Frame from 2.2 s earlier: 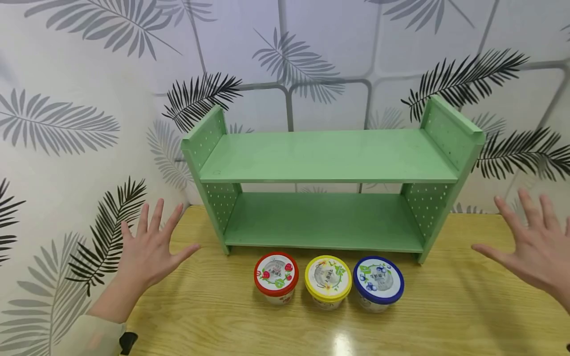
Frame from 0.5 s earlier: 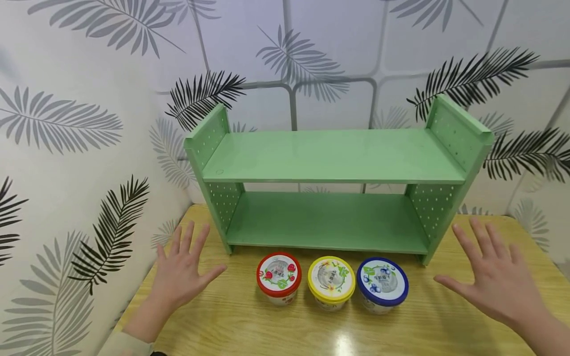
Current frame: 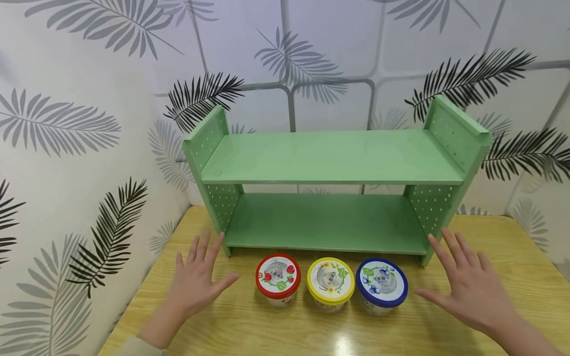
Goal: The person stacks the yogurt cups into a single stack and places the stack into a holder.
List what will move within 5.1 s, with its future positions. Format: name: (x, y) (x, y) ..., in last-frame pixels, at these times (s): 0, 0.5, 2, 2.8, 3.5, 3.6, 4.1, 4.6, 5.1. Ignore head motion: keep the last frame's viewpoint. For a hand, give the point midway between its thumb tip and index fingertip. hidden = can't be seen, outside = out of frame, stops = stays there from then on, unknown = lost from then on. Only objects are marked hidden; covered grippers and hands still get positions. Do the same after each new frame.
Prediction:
yogurt cup with red lid: (278, 280) (278, 280) (278, 280) (279, 279) (278, 279) (277, 280) (272, 270) (282, 245) (309, 241)
left hand: (237, 248) (253, 254) (268, 262) (276, 265) (277, 267) (276, 266) (271, 256) (280, 235) (305, 230)
right hand: (412, 256) (395, 269) (390, 283) (389, 280) stops

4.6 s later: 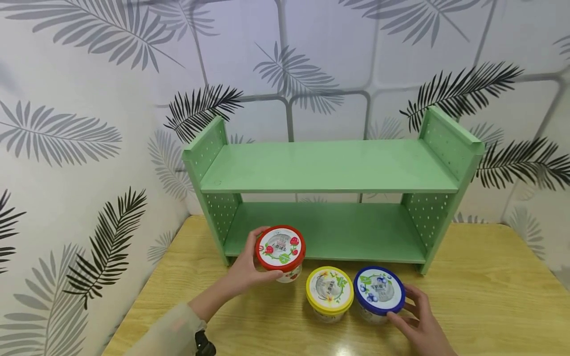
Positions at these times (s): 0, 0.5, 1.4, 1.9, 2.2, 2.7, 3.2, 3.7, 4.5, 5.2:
yogurt cup with red lid: (281, 253) (308, 248) (365, 257) (379, 267) (383, 271) stops
left hand: (279, 243) (303, 238) (354, 244) (366, 252) (370, 253) (361, 251) (331, 248) (307, 250) (314, 270) (322, 277)

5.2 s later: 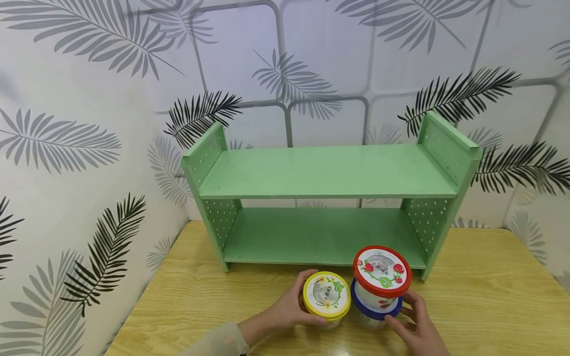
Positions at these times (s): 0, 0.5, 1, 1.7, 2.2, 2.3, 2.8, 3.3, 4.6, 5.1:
yogurt cup with yellow lid: (327, 300) (321, 297) (309, 280) (319, 236) (341, 224) (345, 224) (368, 234) (385, 249) stops
left hand: (322, 282) (316, 281) (306, 264) (314, 223) (334, 211) (338, 210) (358, 219) (371, 231) (282, 202) (221, 158)

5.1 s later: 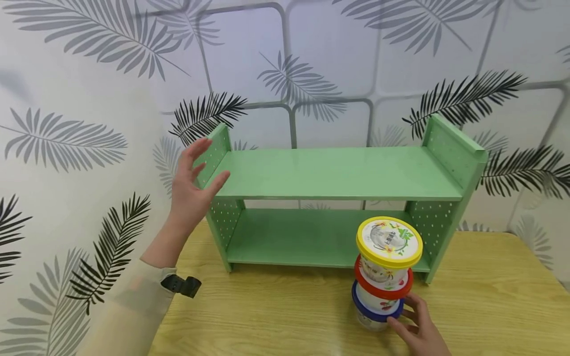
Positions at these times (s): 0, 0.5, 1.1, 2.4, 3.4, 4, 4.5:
yogurt cup with red lid: (383, 285) (383, 285) (383, 285) (383, 285) (380, 282) (387, 263) (386, 242)
yogurt cup with yellow lid: (387, 252) (387, 252) (387, 252) (387, 252) (383, 248) (392, 223) (391, 196)
yogurt cup with blue lid: (377, 315) (377, 315) (377, 315) (377, 315) (376, 312) (381, 293) (380, 275)
left hand: (226, 158) (205, 150) (209, 159) stops
right hand: (386, 291) (387, 292) (387, 292) (374, 287) (375, 286) (380, 269) (379, 251)

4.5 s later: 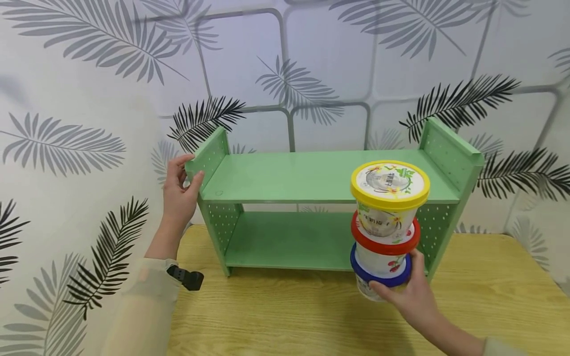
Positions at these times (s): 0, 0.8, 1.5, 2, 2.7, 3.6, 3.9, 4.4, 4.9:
yogurt cup with red lid: (384, 244) (371, 210) (356, 184) (350, 156) (345, 140) (335, 130) (334, 125) stops
yogurt cup with yellow lid: (389, 199) (375, 156) (356, 124) (349, 93) (345, 77) (336, 74) (334, 73) stops
yogurt cup with blue lid: (379, 277) (368, 247) (355, 225) (349, 200) (343, 186) (334, 171) (334, 167) stops
right hand: (377, 253) (369, 225) (355, 202) (350, 179) (343, 168) (336, 156) (334, 152) (334, 148) (337, 147)

